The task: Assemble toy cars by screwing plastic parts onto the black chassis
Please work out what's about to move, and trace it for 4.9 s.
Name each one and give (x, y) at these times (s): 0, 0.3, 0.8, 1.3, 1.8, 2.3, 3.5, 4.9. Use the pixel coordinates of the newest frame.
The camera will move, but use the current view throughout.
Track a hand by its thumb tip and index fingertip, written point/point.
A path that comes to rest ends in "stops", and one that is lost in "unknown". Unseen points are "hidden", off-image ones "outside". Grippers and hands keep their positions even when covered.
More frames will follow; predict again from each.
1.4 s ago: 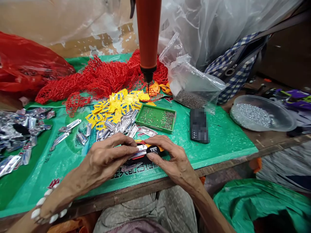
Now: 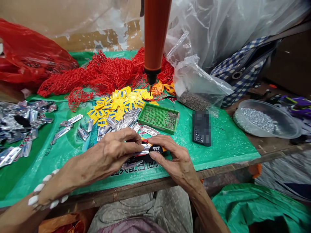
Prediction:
orange and black toy car: (147, 150) (147, 150) (143, 150) (142, 151) (144, 153) (161, 175) (154, 159) (153, 160)
orange electric screwdriver: (155, 29) (155, 29) (155, 29) (155, 29) (155, 29) outside (202, 18) (194, 22)
silver plastic side panel: (144, 148) (145, 149) (142, 150) (139, 152) (143, 154) (156, 176) (150, 161) (150, 161)
left hand: (134, 146)/(146, 154) (133, 145)/(147, 156) (138, 144)/(146, 135) (139, 151)/(148, 139) (141, 153)/(151, 145) (155, 175)/(164, 165) (148, 158)/(158, 151) (149, 158)/(157, 152)
right hand: (151, 153)/(146, 143) (150, 153)/(146, 144) (148, 155)/(147, 144) (147, 150)/(147, 148) (143, 72)/(169, 30) (139, 22)/(153, 20) (154, 67)/(165, 67) (153, 68)/(164, 74)

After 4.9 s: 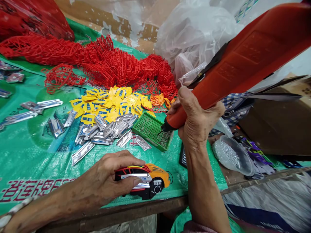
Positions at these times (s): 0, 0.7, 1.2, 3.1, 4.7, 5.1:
orange and black toy car: (142, 180) (142, 180) (142, 174) (143, 173) (142, 176) (138, 175)
orange electric screwdriver: (238, 63) (237, 65) (225, 100) hidden (230, 84) (227, 104)
silver plastic side panel: (138, 181) (137, 181) (142, 171) (143, 168) (142, 174) (139, 172)
left hand: (138, 177)/(148, 171) (138, 177)/(149, 171) (141, 168)/(147, 165) (143, 167)/(146, 166) (141, 171)/(146, 165) (135, 174)/(138, 168)
right hand: (179, 86)/(184, 95) (180, 89)/(184, 96) (229, 65)/(217, 87) unknown

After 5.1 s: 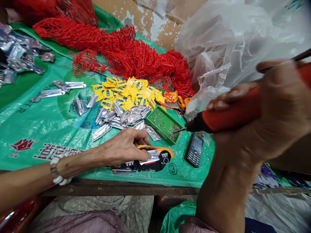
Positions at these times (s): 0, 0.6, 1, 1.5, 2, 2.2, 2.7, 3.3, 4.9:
orange and black toy car: (150, 159) (147, 150) (147, 150) (147, 150) (148, 150) (147, 149) (149, 157) (149, 160) hidden
orange electric screwdriver: (253, 104) (261, 146) (256, 138) (258, 136) (259, 137) (263, 132) (282, 92) (265, 26) (265, 26)
silver plastic side panel: (150, 157) (151, 147) (150, 147) (151, 147) (151, 147) (151, 146) hidden hidden hidden
left hand: (148, 157)/(149, 153) (152, 148)/(150, 132) (151, 149)/(150, 136) (153, 148)/(150, 136) (152, 148)/(150, 136) (150, 148)/(150, 134) (147, 176)/(156, 169) (143, 168)/(153, 165) unknown

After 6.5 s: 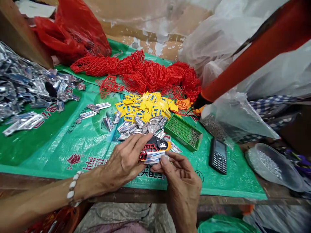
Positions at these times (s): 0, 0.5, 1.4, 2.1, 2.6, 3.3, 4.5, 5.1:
orange and black toy car: (152, 150) (152, 148) (152, 150) (155, 150) (156, 150) (153, 149) (150, 145) (160, 143)
silver plastic side panel: (155, 157) (148, 155) (150, 153) (151, 152) (151, 152) (151, 151) (148, 139) (155, 145)
left hand: (144, 155)/(153, 136) (150, 157)/(153, 137) (150, 157)/(156, 146) (148, 154)/(156, 144) (143, 156)/(156, 144) (149, 154)/(156, 146) (149, 143)/(151, 137) (164, 155)/(150, 131)
right hand: (161, 155)/(164, 151) (156, 158)/(158, 152) (158, 155)/(158, 154) (158, 163)/(156, 149) (158, 165)/(156, 152) (154, 176)/(150, 164) (162, 164)/(160, 157) (168, 155)/(169, 140)

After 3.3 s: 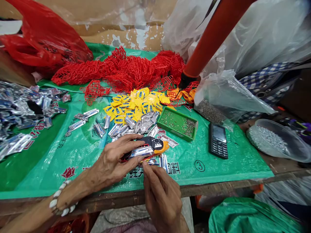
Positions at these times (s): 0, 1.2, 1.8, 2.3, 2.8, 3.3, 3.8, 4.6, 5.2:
orange and black toy car: (144, 149) (142, 145) (149, 142) (156, 143) (157, 143) (159, 146) (164, 152) (165, 162) (152, 163)
silver plastic side panel: (142, 151) (138, 140) (144, 145) (155, 155) (157, 156) (163, 157) (168, 162) (167, 166) (153, 159)
left hand: (141, 155)/(147, 145) (139, 144)/(142, 136) (153, 154)/(139, 131) (170, 164)/(159, 140) (175, 163)/(161, 144) (177, 160)/(166, 150) (176, 159)/(171, 160) (173, 167)/(169, 155) (155, 161)/(165, 153)
right hand: (149, 176)/(143, 165) (156, 162)/(152, 156) (160, 152)/(159, 136) (164, 156)/(164, 149) (167, 155)/(166, 151) (170, 155)/(169, 155) (176, 157)/(174, 160) (169, 174)/(171, 154) (170, 157)/(169, 141)

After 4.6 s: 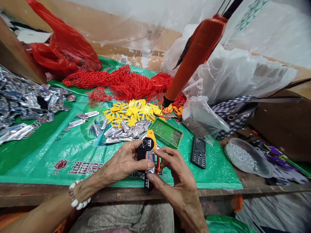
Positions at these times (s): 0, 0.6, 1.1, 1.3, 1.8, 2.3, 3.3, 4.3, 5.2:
orange and black toy car: (150, 159) (138, 159) (142, 156) (143, 155) (147, 155) (149, 157) (146, 154) (143, 154) (148, 154)
orange electric screwdriver: (194, 57) (194, 57) (194, 57) (194, 57) (194, 57) (194, 57) (194, 57) (204, 58) (213, 71)
silver plastic side panel: (150, 162) (140, 157) (140, 153) (143, 152) (146, 154) (146, 152) (146, 152) (140, 155) (145, 153)
left hand: (155, 163)/(154, 155) (142, 158)/(151, 153) (141, 153)/(143, 150) (139, 152)/(143, 155) (136, 155)/(141, 161) (139, 160)/(144, 162) (135, 157)/(147, 161) (139, 165)/(146, 155) (143, 164)/(148, 154)
right hand: (151, 170)/(155, 152) (154, 157)/(154, 142) (149, 157)/(147, 148) (149, 159)/(146, 149) (149, 158)/(146, 149) (149, 158)/(148, 148) (148, 160)/(148, 148) (176, 82)/(186, 72) (179, 87)/(186, 89)

